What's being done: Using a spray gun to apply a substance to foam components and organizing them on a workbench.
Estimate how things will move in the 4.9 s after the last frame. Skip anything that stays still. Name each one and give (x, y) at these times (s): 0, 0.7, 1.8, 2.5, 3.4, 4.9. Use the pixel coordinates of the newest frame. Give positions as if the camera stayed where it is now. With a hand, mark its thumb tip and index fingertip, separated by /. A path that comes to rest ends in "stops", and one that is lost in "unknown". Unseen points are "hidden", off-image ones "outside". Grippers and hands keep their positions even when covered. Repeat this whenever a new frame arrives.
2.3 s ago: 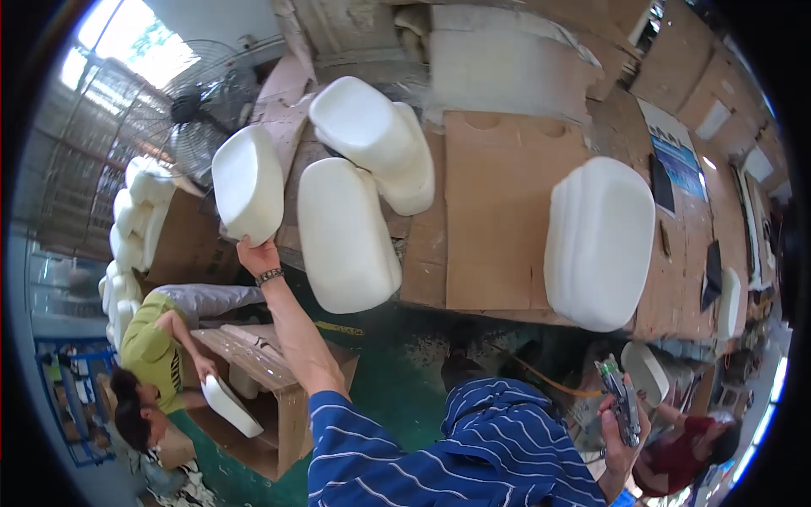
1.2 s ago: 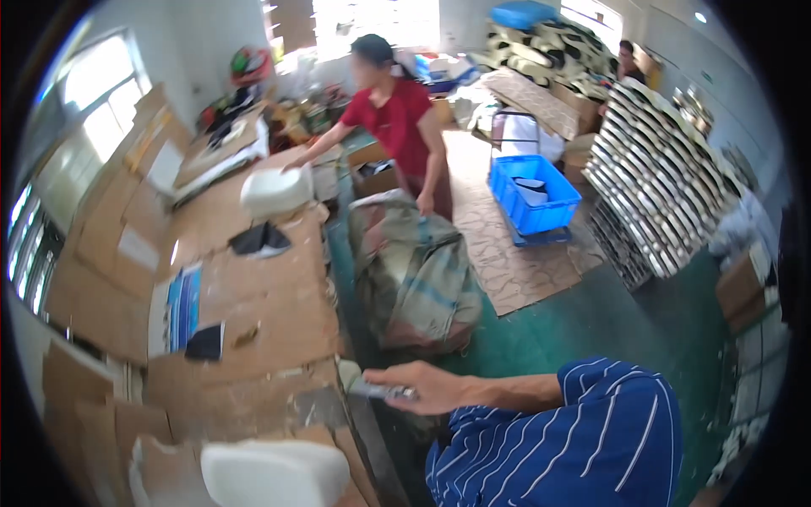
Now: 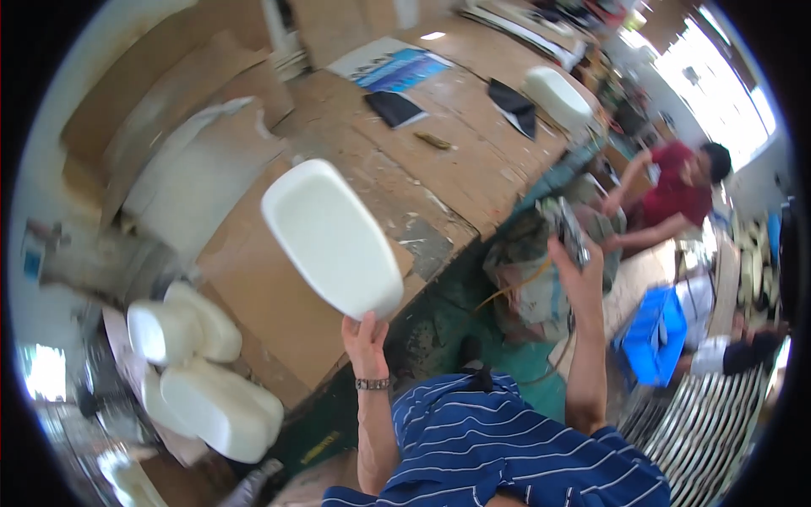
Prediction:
metal spray gun: (569, 232) (552, 234) (528, 373) (563, 358) (566, 326) (445, 353)
white foam seat pad: (332, 238) (334, 240) (335, 241) (336, 241) (336, 247) (206, 394)
left hand: (370, 314)/(356, 305) (369, 314)/(359, 305) (373, 309)/(362, 309) (372, 313)/(360, 309) (368, 308)/(361, 295) (274, 427)/(257, 416)
right hand: (555, 248)/(563, 220) (545, 252)/(542, 217) (538, 390)/(528, 346) (565, 377)/(558, 334) (563, 347)/(562, 296) (447, 374)/(434, 327)

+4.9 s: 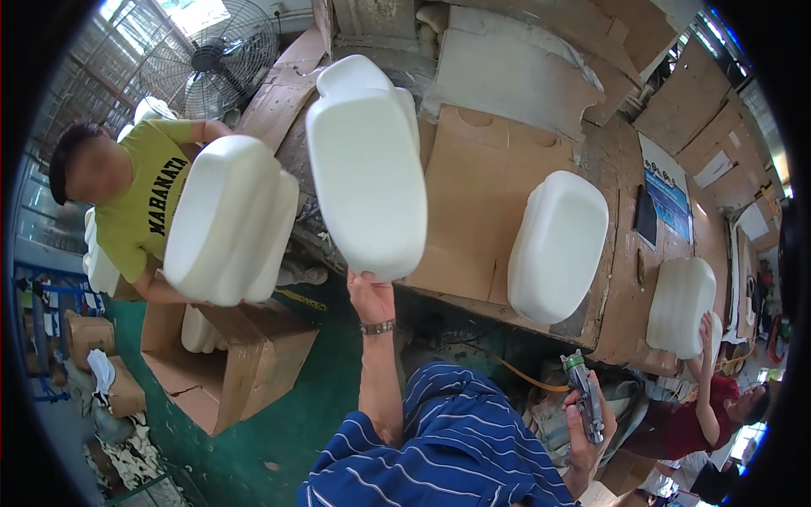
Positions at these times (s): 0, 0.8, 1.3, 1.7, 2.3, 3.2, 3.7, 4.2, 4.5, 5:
metal spray gun: (583, 394) (567, 385) (589, 395) (598, 401) (601, 392) (597, 417) (593, 432) (595, 447) (597, 449) (588, 433)
white foam seat pad: (367, 184) (312, 182) stops
white foam seat pad: (563, 246) (563, 246) (563, 246) (563, 246) (563, 246) (552, 236) (547, 239) (546, 237) (551, 241) (543, 241)
left hand: (367, 273)/(363, 247) (328, 230)/(326, 228) (518, 273)/(499, 256) (555, 282)/(521, 249) (574, 286)/(573, 248) (529, 292)/(511, 263) (515, 299)/(500, 285) (514, 301)/(506, 290) (518, 272)/(499, 243) (562, 199)/(540, 164)
right hand: (573, 407)/(592, 372) (557, 400)/(572, 366) (578, 402)/(576, 394) (588, 410)/(586, 403) (588, 397)/(586, 395) (585, 429)/(611, 402) (577, 446)/(612, 417) (577, 458)/(606, 432) (586, 455)/(611, 432) (576, 443)/(601, 420)

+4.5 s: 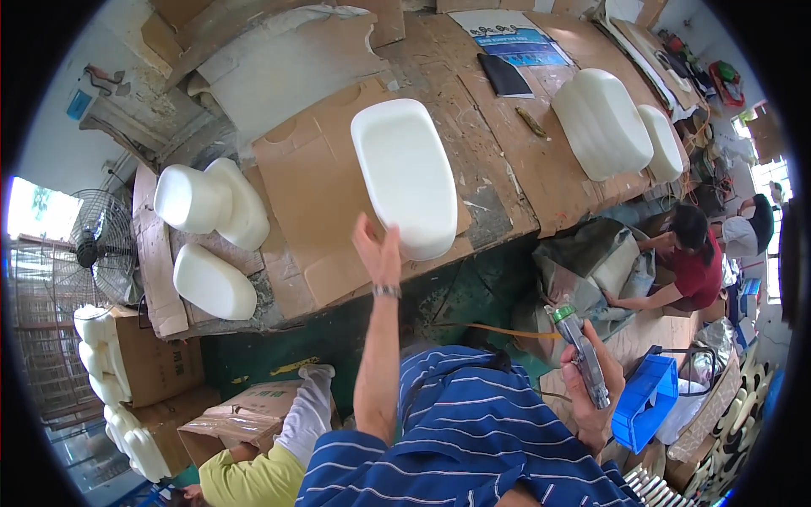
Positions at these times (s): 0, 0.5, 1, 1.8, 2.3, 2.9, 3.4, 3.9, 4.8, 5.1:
metal spray gun: (579, 351) (556, 340) (552, 331) (559, 341) (571, 354) (576, 364) (582, 379) (590, 343) (534, 327) (547, 326)
white foam seat pad: (404, 177) (406, 179) (401, 178) (408, 176) (401, 178) (400, 177) (401, 180) (393, 182) (288, 250) (302, 242)
left hand: (396, 229)/(362, 217) (388, 133)/(349, 123) (364, 153)/(348, 142) (381, 230)/(367, 225) (410, 258)/(405, 252) (408, 256)/(404, 250) (409, 259)/(403, 252) (407, 260)/(400, 251) (301, 318)/(299, 316) (380, 268)/(361, 265)
right hand: (569, 365)/(584, 323) (550, 357)/(562, 317) (546, 351)/(555, 308) (555, 357)/(564, 312) (565, 371)/(576, 322) (568, 389)/(573, 346) (579, 391)/(585, 348) (581, 361)/(596, 314) (537, 344)/(537, 295) (542, 347)/(548, 299)

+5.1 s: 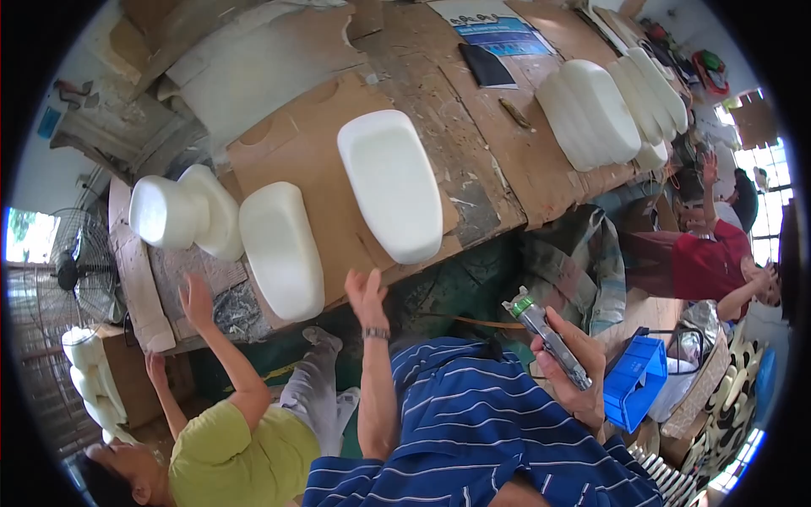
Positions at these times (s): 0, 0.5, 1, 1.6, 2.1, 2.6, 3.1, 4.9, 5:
metal spray gun: (547, 337) (554, 345) (568, 343) (562, 328) (583, 327) (595, 345) (594, 362) (591, 240) (591, 236)
white foam seat pad: (389, 185) (400, 171) (389, 177) (395, 176) (393, 173) (395, 173) (391, 173) (224, 234) (224, 234)
left hand: (366, 274)/(346, 271) (400, 224)/(390, 218) (402, 244)/(393, 235) (418, 243)/(404, 240) (417, 243)/(403, 236) (416, 258)/(400, 240) (415, 262)/(400, 239) (402, 225)/(376, 228) (402, 226)/(377, 229)
right hand: (543, 358)/(548, 311) (545, 370)/(566, 313) (563, 366)/(582, 315) (560, 347)/(569, 295) (577, 347)/(586, 303) (592, 364)/(598, 323) (593, 376)/(596, 335) (586, 258)/(593, 216) (586, 256)/(592, 212)

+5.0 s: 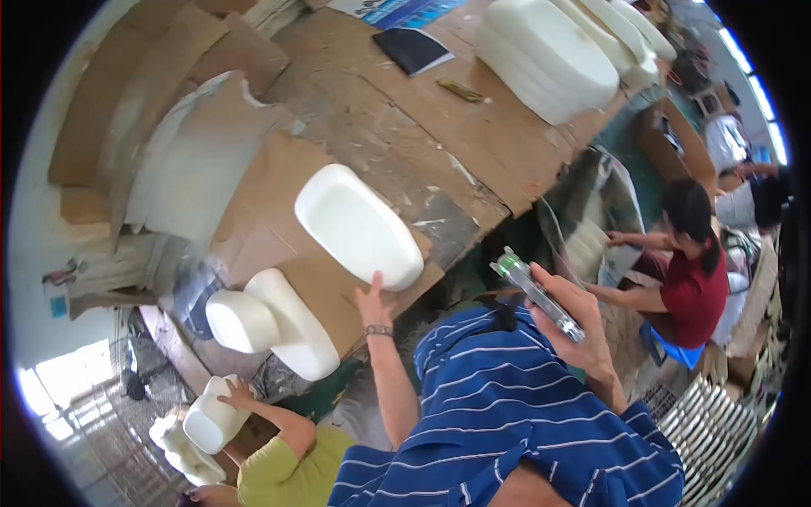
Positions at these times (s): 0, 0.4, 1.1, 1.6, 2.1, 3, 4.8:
metal spray gun: (537, 294) (525, 315) (500, 405) (540, 419) (566, 408) (548, 386) (450, 150)
white foam seat pad: (359, 227) (351, 233) (347, 243) (347, 243) (347, 243) (343, 234) hidden
left hand: (376, 276)/(360, 279) (383, 270)/(360, 277) (403, 334)/(398, 330) (416, 340)/(411, 337) (416, 318)/(411, 312) (386, 285)/(385, 280) (431, 181)/(426, 175)
right hand: (536, 316)/(533, 267) (529, 335)/(520, 289) (503, 423)/(491, 389) (545, 427)/(540, 395) (568, 427)/(561, 396) (548, 398)/(547, 360) (461, 167)/(461, 146)

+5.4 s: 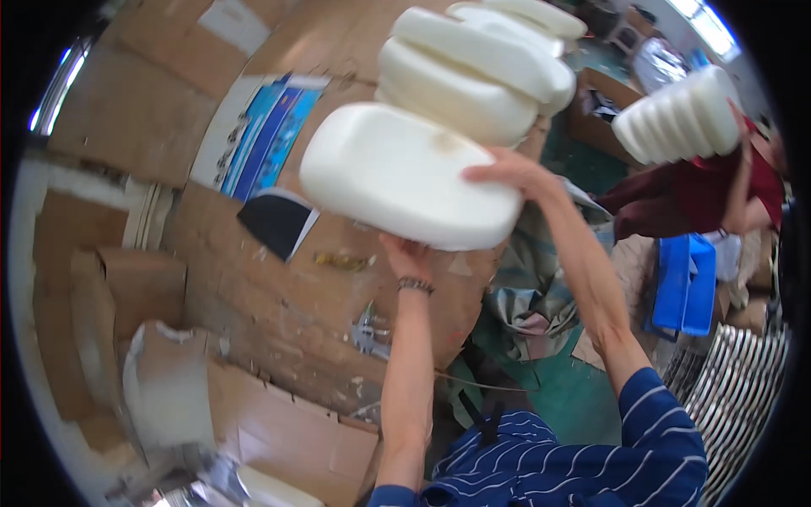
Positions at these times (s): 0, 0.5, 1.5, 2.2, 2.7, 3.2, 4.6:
metal spray gun: (370, 335) (370, 335) (370, 335) (370, 335) (376, 324) (396, 436) outside
stack of white foam pads: (411, 176) (422, 175) (311, 402) (281, 468) (282, 475) stops
left hand: (377, 234)/(399, 222) (391, 223)/(410, 227) (294, 410)/(309, 380) (299, 487)/(285, 478) (323, 488)/(281, 493) (314, 482)/(278, 486) (346, 493)/(342, 483)
right hand: (466, 174)/(458, 156) (482, 174)/(476, 158) (367, 470)/(363, 419) (320, 485)/(319, 450) (397, 345)/(390, 324) (413, 445)/(416, 433) outside

